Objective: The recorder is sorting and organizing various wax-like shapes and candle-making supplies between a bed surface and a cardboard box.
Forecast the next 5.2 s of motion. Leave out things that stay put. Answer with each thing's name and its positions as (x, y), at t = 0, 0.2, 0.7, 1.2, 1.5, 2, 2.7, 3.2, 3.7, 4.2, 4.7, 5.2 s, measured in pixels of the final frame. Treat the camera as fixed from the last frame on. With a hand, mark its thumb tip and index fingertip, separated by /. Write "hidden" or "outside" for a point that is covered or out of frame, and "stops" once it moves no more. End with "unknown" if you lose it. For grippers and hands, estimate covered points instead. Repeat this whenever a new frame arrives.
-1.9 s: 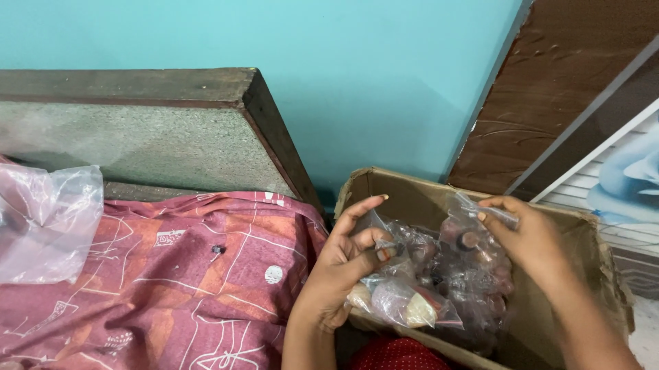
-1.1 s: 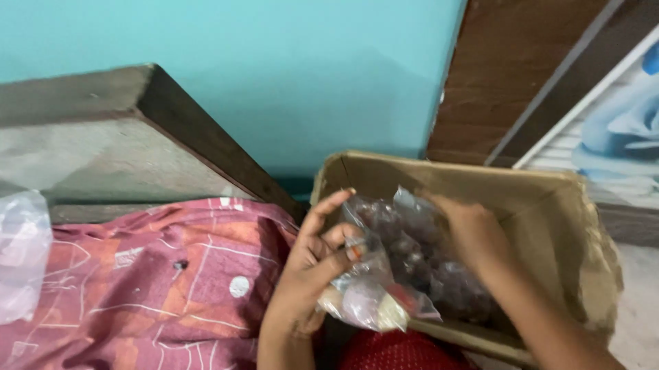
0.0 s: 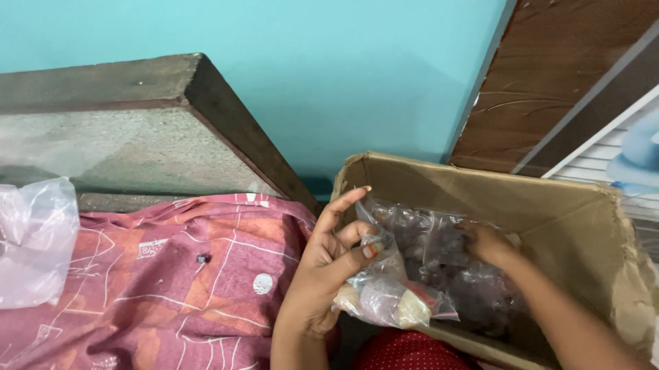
small clear bag with dark wax piece: (449, 241) (441, 245) (428, 240) hidden hidden hidden hidden hidden hidden hidden hidden hidden
bunch of clear bags with pastel wax shapes: (387, 293) (390, 293) (403, 301) (397, 300) (403, 304) (406, 304) (386, 255) (385, 250) (387, 254) (398, 262) (412, 293) (374, 255)
small clear bag with black and cream wax shapes: hidden hidden hidden hidden hidden (429, 238) (470, 232) (485, 233) (492, 236) (500, 235) stops
small clear bag with red and pink wax shapes: hidden hidden hidden hidden hidden hidden hidden hidden hidden hidden (439, 285) (445, 237)
left hand: (377, 252)/(361, 191) (380, 253)/(365, 192) (392, 261)/(385, 196) (392, 263)/(386, 199) (398, 265)/(397, 206) (399, 268)/(398, 208) (373, 228)/(361, 209) (373, 230)/(361, 210) (372, 230)/(362, 212) (383, 245)/(372, 213) (424, 296)/(423, 221) (391, 258)/(376, 211)
right hand: (460, 248)/(451, 226) (445, 263)/(438, 235) (426, 253)/(420, 230) (435, 234)/(416, 227) (438, 231)/(424, 228) (444, 238)/(436, 233) (495, 218)/(490, 213) (504, 227)/(504, 225) (511, 251)/(493, 239) (477, 261)/(469, 237) (441, 242)/(427, 258) (468, 233)/(461, 227)

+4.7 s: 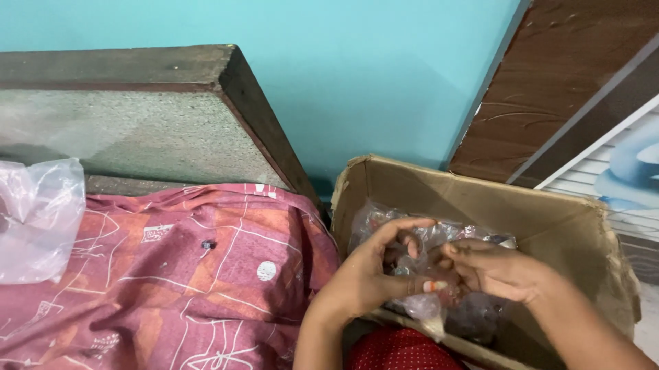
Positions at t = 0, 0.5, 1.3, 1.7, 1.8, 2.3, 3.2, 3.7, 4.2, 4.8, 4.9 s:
bunch of clear bags with pastel wax shapes: (417, 293) (380, 256) (375, 261) (377, 260) (379, 260) (378, 257) (370, 252) stops
small clear bag with red and pink wax shapes: (445, 286) (451, 241) (462, 260) hidden hidden hidden (438, 280) stops
small clear bag with white wax shape: hidden hidden hidden hidden hidden hidden hidden hidden hidden outside (252, 364)
left hand: (432, 293)/(434, 221) (400, 256)/(387, 211) (384, 241)/(372, 219) (383, 239)/(373, 221) (383, 239)/(373, 221) (381, 236)/(373, 219) outside unknown
right hand: (446, 246)/(430, 262) (475, 238)/(467, 231) (487, 252)/(471, 247) (432, 271)/(421, 269) (417, 258)/(402, 249) (409, 281)/(396, 266) (360, 309)/(365, 298) (357, 306)/(363, 298) (355, 302)/(362, 295) (359, 298)/(361, 293) (376, 294)/(369, 289)

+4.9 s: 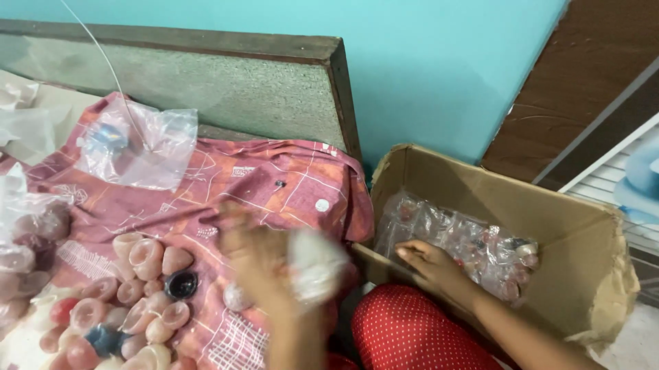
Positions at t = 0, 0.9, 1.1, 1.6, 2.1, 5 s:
small clear bag with white wax shape: (314, 265) (428, 263) (435, 255) (467, 248) (488, 255) (495, 266)
left hand: (266, 216)/(284, 215) (403, 193)/(421, 200) (403, 191)/(424, 191) (378, 187)/(391, 178) (376, 187)/(388, 177) unknown
right hand: (402, 254)/(395, 254) (442, 254)/(431, 240) (458, 241)/(451, 238) (479, 245)/(473, 239) (497, 262)/(496, 266) (438, 285)/(438, 283)

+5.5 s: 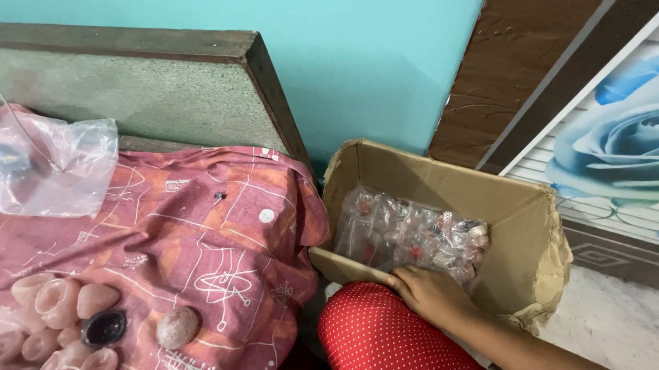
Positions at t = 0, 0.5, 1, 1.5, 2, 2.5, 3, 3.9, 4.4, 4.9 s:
small clear bag with beige wax shape: hidden hidden (381, 247) (372, 239) (429, 224) (421, 228) (405, 227) hidden hidden hidden
small clear bag with pink and orange wax cups: hidden hidden (370, 206) (370, 205) (335, 205) (329, 207) (331, 202) (364, 212) (378, 210) (415, 199)
larger clear bag with pink wax shape: hidden hidden (368, 270) (374, 268) (354, 245) (351, 244) (352, 241) (366, 253) (373, 256) (374, 252)
right hand: (393, 282)/(394, 280) (389, 278)/(393, 278) (394, 274)/(396, 270) (398, 226)/(387, 209) (435, 205)/(430, 202) (424, 231)/(418, 228) (403, 234)/(404, 215) (386, 201)/(377, 207) (398, 190)/(392, 191) (435, 186)/(430, 181)

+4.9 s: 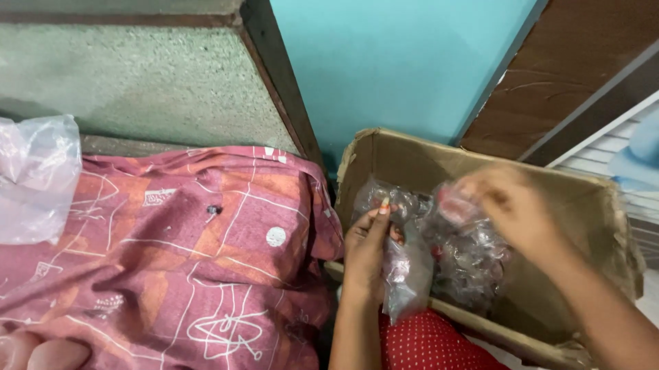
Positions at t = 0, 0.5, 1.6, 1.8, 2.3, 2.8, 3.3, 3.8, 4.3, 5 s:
small clear bag with pink and orange wax cups: (456, 207) (470, 258) (488, 268) hidden hidden hidden hidden hidden hidden hidden
larger clear bag with pink wax shape: (406, 273) (401, 274) (402, 277) (401, 267) (404, 243) (413, 240) (422, 237) (436, 224) (428, 219) (418, 224)
left hand: (384, 210)/(396, 212) (375, 210)/(386, 211) (375, 216)/(385, 216) (368, 215)/(377, 211) (363, 215)/(368, 204) (390, 217)/(383, 219) (398, 215)/(383, 221) (395, 212)/(390, 215) (391, 211)/(372, 214) (408, 222)/(380, 219)
right hand: (482, 190)/(474, 183) (488, 249)/(486, 248) (479, 266)/(468, 258) (436, 263)/(428, 252) (420, 261)/(406, 238) (444, 219)/(425, 224) (433, 230)/(425, 223) (454, 215)/(455, 194) (437, 232)/(466, 184) (426, 235)/(440, 217)

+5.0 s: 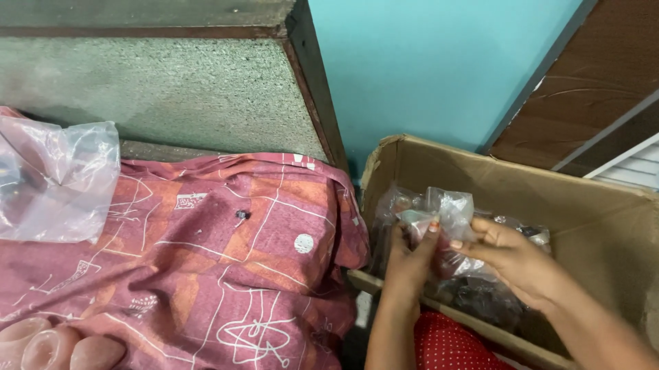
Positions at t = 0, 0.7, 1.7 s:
larger clear bag with pink wax shape: (443, 230) (444, 260) (440, 271)
left hand: (434, 227)/(403, 224) (401, 224)/(384, 220) (400, 226)/(387, 219)
right hand: (452, 242)/(465, 223) (463, 280)/(452, 275) (441, 299)/(426, 291)

